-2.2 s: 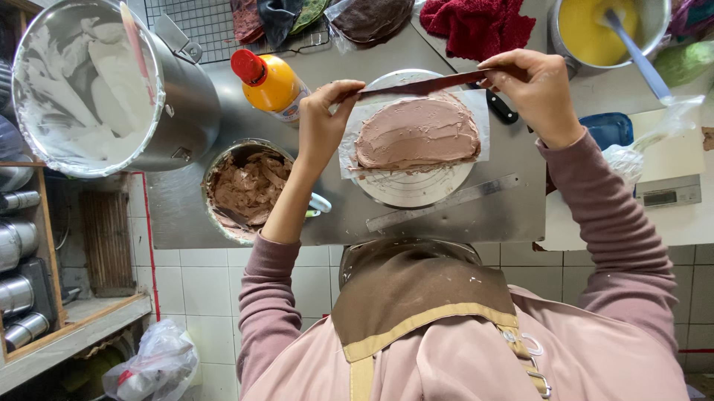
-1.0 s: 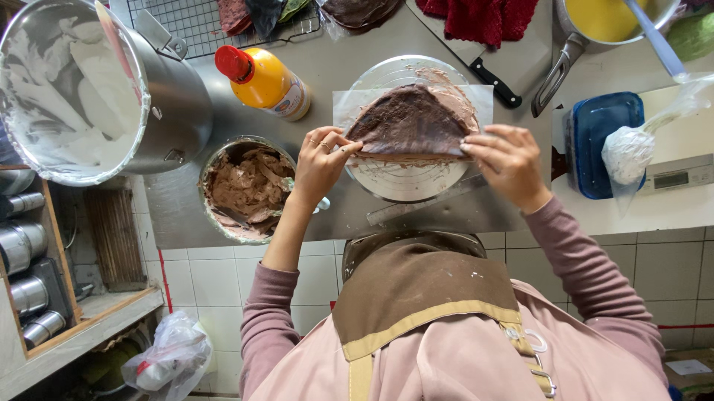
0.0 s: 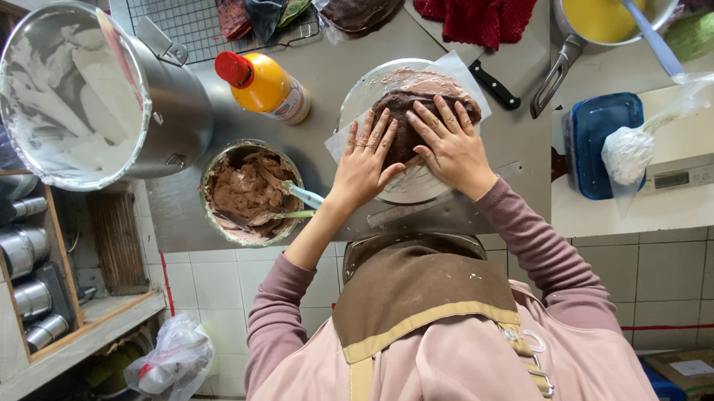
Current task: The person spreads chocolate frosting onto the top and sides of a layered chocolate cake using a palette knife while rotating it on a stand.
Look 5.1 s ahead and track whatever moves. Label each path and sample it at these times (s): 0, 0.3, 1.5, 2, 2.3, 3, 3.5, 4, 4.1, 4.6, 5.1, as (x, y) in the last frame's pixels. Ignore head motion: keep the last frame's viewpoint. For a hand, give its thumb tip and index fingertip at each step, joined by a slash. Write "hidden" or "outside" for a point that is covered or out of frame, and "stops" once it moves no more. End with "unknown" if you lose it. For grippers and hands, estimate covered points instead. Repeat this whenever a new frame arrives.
green-handled spatula: (273, 216) (273, 216) (273, 216) (273, 216) (265, 216) (263, 203) (287, 211) (269, 219) (276, 216) (281, 230) (411, 142)
left hand: (404, 165)/(392, 120) (414, 168)/(395, 118) (411, 164)/(387, 121) (356, 173)/(321, 138) (237, 244)/(211, 247) (244, 238)/(246, 236) (245, 242)/(246, 241) (242, 252)/(244, 249) (240, 254)/(242, 251) (239, 258)/(240, 257) (246, 256)/(248, 255)
right hand: (414, 147)/(410, 112) (406, 139)/(399, 107) (406, 138)/(399, 107) (398, 136)/(404, 103) (309, 227)/(289, 215) (281, 205)/(272, 194) (301, 216)/(300, 212) (276, 231)/(279, 233) (291, 228)/(297, 226) (284, 243)/(291, 245) (417, 195)/(417, 201)

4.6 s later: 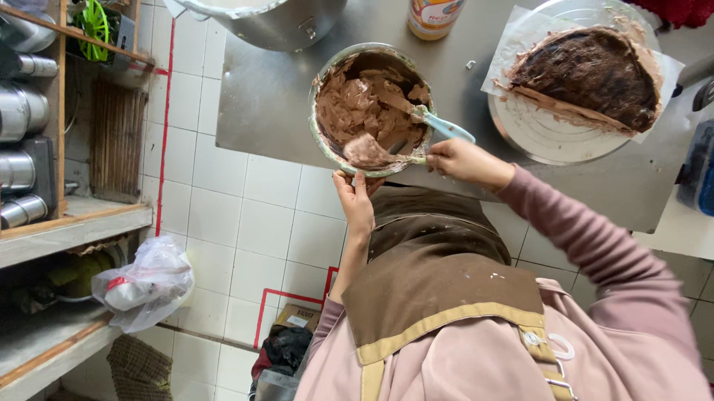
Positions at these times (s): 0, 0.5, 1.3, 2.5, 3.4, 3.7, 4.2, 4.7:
half-round chocolate crepe layer: (588, 76) (588, 76) (588, 76) (632, 54) (651, 33) (651, 33) (651, 33) hidden
half-round frosted layer cake on parchment: (586, 81) (586, 81) (586, 81) (623, 59) (633, 43) stops
round metal cake turntable: (573, 80) (573, 80) (573, 80) (610, 59) (621, 49) stops
blue-handled palette knife: (423, 114) (423, 114) (421, 116) (589, 116) (618, 101) (611, 109) (649, 87) (677, 81)
green-handled spatula: (393, 157) (619, 80) (387, 136) stops
left hand: (357, 172)/(355, 172) (358, 173)/(358, 174) (356, 168)/(359, 164) (518, 76)/(538, 81) (524, 84)/(542, 87) (522, 88)/(537, 91) stops
right hand: (428, 163)/(430, 168) (642, 132)/(643, 137) (439, 127)/(458, 110) (663, 119)/(667, 114) (674, 103)/(686, 105) (692, 98)/(694, 100) (712, 87)/outside outside

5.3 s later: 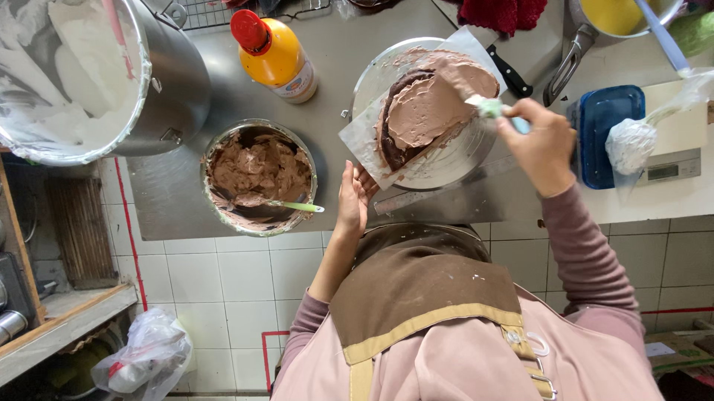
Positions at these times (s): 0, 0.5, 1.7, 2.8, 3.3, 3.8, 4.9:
blue-handled palette knife: (486, 106) (452, 138) (443, 166) (457, 106) (441, 127) (470, 107) (451, 150)
left hand: (347, 162)/(372, 154) (344, 160)/(371, 153) (346, 160)/(371, 151) (352, 164)/(375, 156) (361, 168)/(382, 169) (367, 170)/(390, 177) (350, 163)/(373, 158)
right hand: (498, 116)/(506, 111) (467, 150)/(475, 153) (459, 179)/(465, 178) (469, 121)/(484, 125) (458, 138)/(469, 136) (480, 121)/(492, 121) (475, 156)/(482, 155)

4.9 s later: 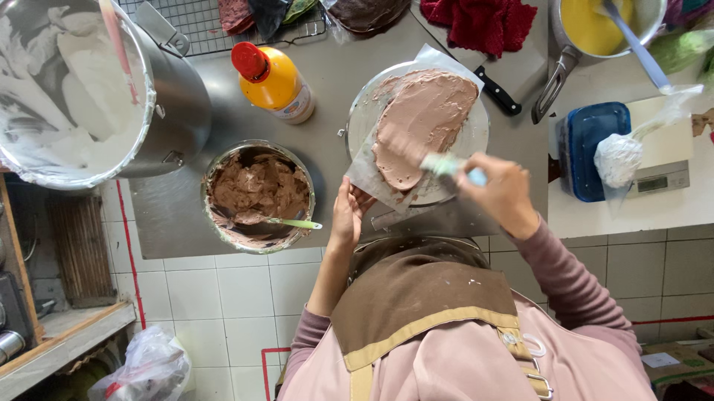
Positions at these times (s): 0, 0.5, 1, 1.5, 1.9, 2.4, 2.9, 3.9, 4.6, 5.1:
blue-handled palette knife: (441, 164) (433, 182) (440, 160) (415, 166) (301, 200) (322, 203) stops
left hand: (345, 178)/(367, 172) (345, 182)/(367, 173) (342, 184)/(364, 172) (330, 193)/(337, 176) (219, 249)/(215, 231) (219, 233)/(218, 217) (330, 97)/(341, 88) (348, 25)/(359, 28) (354, 9)/(357, 8) (351, 15)/(354, 16)
right hand: (463, 169)/(470, 168) (450, 194)/(459, 193) (452, 170)/(462, 170) (435, 161)/(446, 159) (328, 208)/(326, 200) (355, 178)/(335, 159) (362, 25)/outside outside outside outside

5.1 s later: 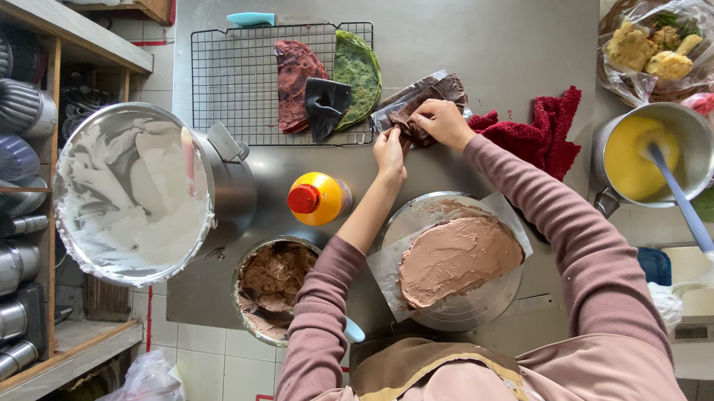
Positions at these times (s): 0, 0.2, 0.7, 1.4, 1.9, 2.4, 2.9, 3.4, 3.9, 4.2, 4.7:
half-round chocolate crepe layer: (419, 117) (419, 115) (419, 116) (544, 77) (445, 253) (434, 260) (440, 247) (454, 255) (461, 274) (462, 276) (465, 278)
left hand: (396, 127)/(398, 127) (400, 126)/(401, 125) (376, 127)/(380, 134) (468, 131)/(427, 100) (404, 258)/(401, 248) (380, 267)/(384, 259) (388, 256)/(391, 246) (402, 274)/(405, 267) (418, 319)/(424, 311) stops
right hand: (411, 116)/(412, 114) (406, 123)/(408, 117) (437, 92)/(437, 92) (545, 61)/(548, 55) (507, 240)/(496, 224) (499, 250)/(487, 244) (501, 229)/(494, 207) (506, 239)/(499, 230) (525, 272)/(517, 269) (517, 279)/(516, 280) (528, 300)/(527, 299)

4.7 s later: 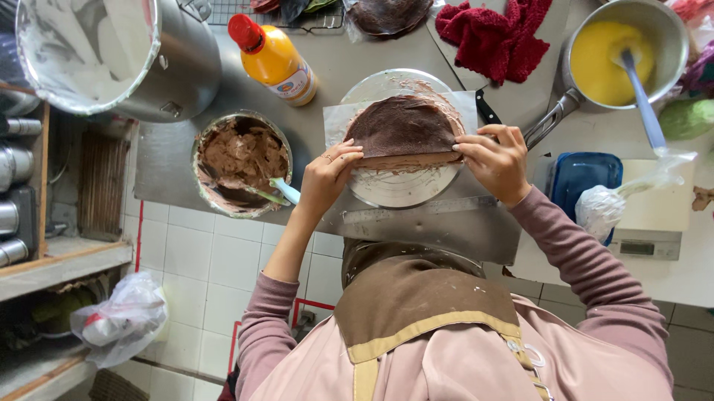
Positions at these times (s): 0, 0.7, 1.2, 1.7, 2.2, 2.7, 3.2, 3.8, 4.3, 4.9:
half-round chocolate crepe layer: (403, 127) (402, 134) (399, 125) (390, 127) (394, 138) (389, 134) stops
half-round frosted layer cake on parchment: (404, 135) (404, 135) (404, 135) (394, 133) (393, 143) (388, 139) stops
green-handled spatula: (250, 189) (250, 189) (250, 189) (250, 189) (250, 189) (253, 199) (264, 176) (291, 171) (321, 198) (286, 175)
left hand: (354, 162)/(359, 155) (357, 181)/(358, 168) (389, 162)/(388, 122) (347, 133)/(348, 101) (299, 128)/(314, 117) (196, 186)/(193, 167) (226, 211)/(223, 203) (226, 207)/(227, 204) (227, 208)/(229, 206) (232, 212)/(232, 211)
right hand: (462, 152)/(460, 148) (469, 163)/(459, 162) (395, 174)/(400, 132) (383, 160)/(386, 125) (345, 158)/(345, 125) (264, 218)/(253, 207) (260, 178)/(259, 172) (292, 182)/(293, 180) (316, 216)/(316, 211) (279, 183)/(278, 182)

